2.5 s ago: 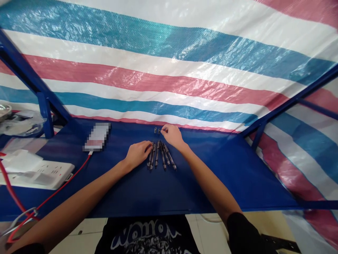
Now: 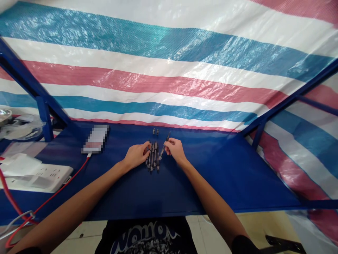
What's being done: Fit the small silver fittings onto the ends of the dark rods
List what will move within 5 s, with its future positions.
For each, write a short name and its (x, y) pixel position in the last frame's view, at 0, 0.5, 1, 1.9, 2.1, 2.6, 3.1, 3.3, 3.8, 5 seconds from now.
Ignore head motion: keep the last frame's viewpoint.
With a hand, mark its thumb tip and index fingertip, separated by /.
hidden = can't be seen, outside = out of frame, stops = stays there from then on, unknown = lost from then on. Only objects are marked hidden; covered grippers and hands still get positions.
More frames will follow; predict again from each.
dark pen-like rod: (164, 148) (160, 142) (151, 141) (153, 142) (153, 143) (154, 144) (154, 145) stops
small silver fitting: (157, 132) (157, 132) (157, 132) (166, 138) (167, 139) (163, 142) (161, 144) (160, 147) stops
left hand: (150, 150)/(150, 149) (151, 146)/(152, 145) (147, 144)/(149, 142) (149, 145)/(150, 143) (149, 145)/(151, 143) (149, 146)/(152, 144) (149, 147)/(152, 145) stops
right hand: (165, 143)/(167, 147) (164, 140)/(163, 141) (163, 132)/(163, 129) (168, 139)/(168, 138) (169, 138)/(168, 138) (166, 142)/(165, 140) (167, 142)/(161, 142) (165, 145)/(158, 145) (160, 148)/(157, 145) (160, 149)/(159, 147)

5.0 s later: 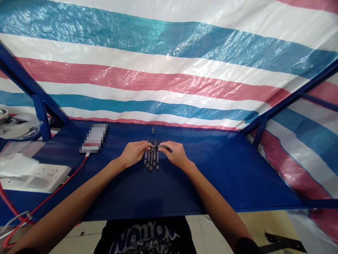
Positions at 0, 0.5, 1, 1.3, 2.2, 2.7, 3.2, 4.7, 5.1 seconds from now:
dark pen-like rod: (152, 147) (153, 151) (152, 152) (152, 153) (152, 149) (151, 147) (153, 152) (144, 139) (144, 146)
small silver fitting: (157, 147) (158, 151) (156, 153) (156, 153) (155, 149) (155, 147) (158, 152) (149, 132) hidden
left hand: (149, 147)/(152, 146) (148, 151)/(151, 154) (149, 152)/(151, 155) (150, 152)/(152, 154) (149, 149)/(151, 152) (148, 148)/(151, 148) (150, 152)/(153, 153) (144, 142)/(144, 137) (145, 146)/(144, 140)
right hand: (159, 148)/(158, 147) (160, 150)/(160, 152) (158, 152)/(158, 155) (157, 152)/(155, 154) (159, 150)/(156, 152) (157, 147)/(154, 151) (154, 152)/(157, 157) (161, 148)/(161, 143) (160, 154)/(159, 146)

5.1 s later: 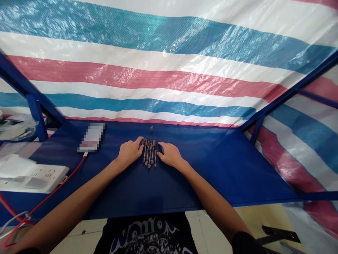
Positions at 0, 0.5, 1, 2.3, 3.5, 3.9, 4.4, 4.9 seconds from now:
dark pen-like rod: (155, 155) (155, 154) (155, 153) (156, 141) (135, 129) (150, 140) (155, 144) (154, 143)
small silver fitting: (152, 128) (152, 128) (152, 128) (152, 128) hidden (169, 129) (167, 141) (168, 135)
left hand: (143, 145)/(143, 139) (145, 145)/(144, 140) (143, 144)/(144, 137) (148, 142)/(148, 141) (136, 137)/(138, 130) (145, 143)/(149, 140) (148, 147)/(153, 144) (148, 146)/(151, 143)
right hand: (159, 153)/(158, 144) (156, 152)/(156, 145) (159, 153)/(157, 143) (160, 146)/(156, 136) (149, 134)/(145, 132) (169, 128)/(166, 129) (167, 137)/(167, 135) (171, 132)/(167, 131)

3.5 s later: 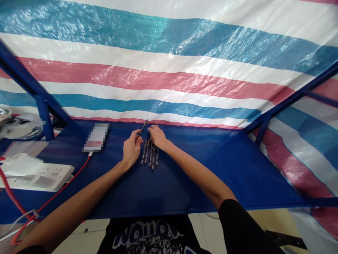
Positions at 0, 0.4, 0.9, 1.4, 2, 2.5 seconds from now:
dark pen-like rod: (141, 131) (155, 141) (160, 145) stops
small silver fitting: hidden (173, 130) (171, 143) (173, 136) (167, 141) (168, 142)
left hand: (140, 138)/(142, 131) (149, 144)/(153, 141) (152, 148)/(157, 145) stops
right hand: (152, 135)/(148, 133) (173, 130)/(170, 130) (172, 138)/(172, 137) (175, 133)/(172, 133) (171, 137)/(167, 137) (167, 140)/(166, 142)

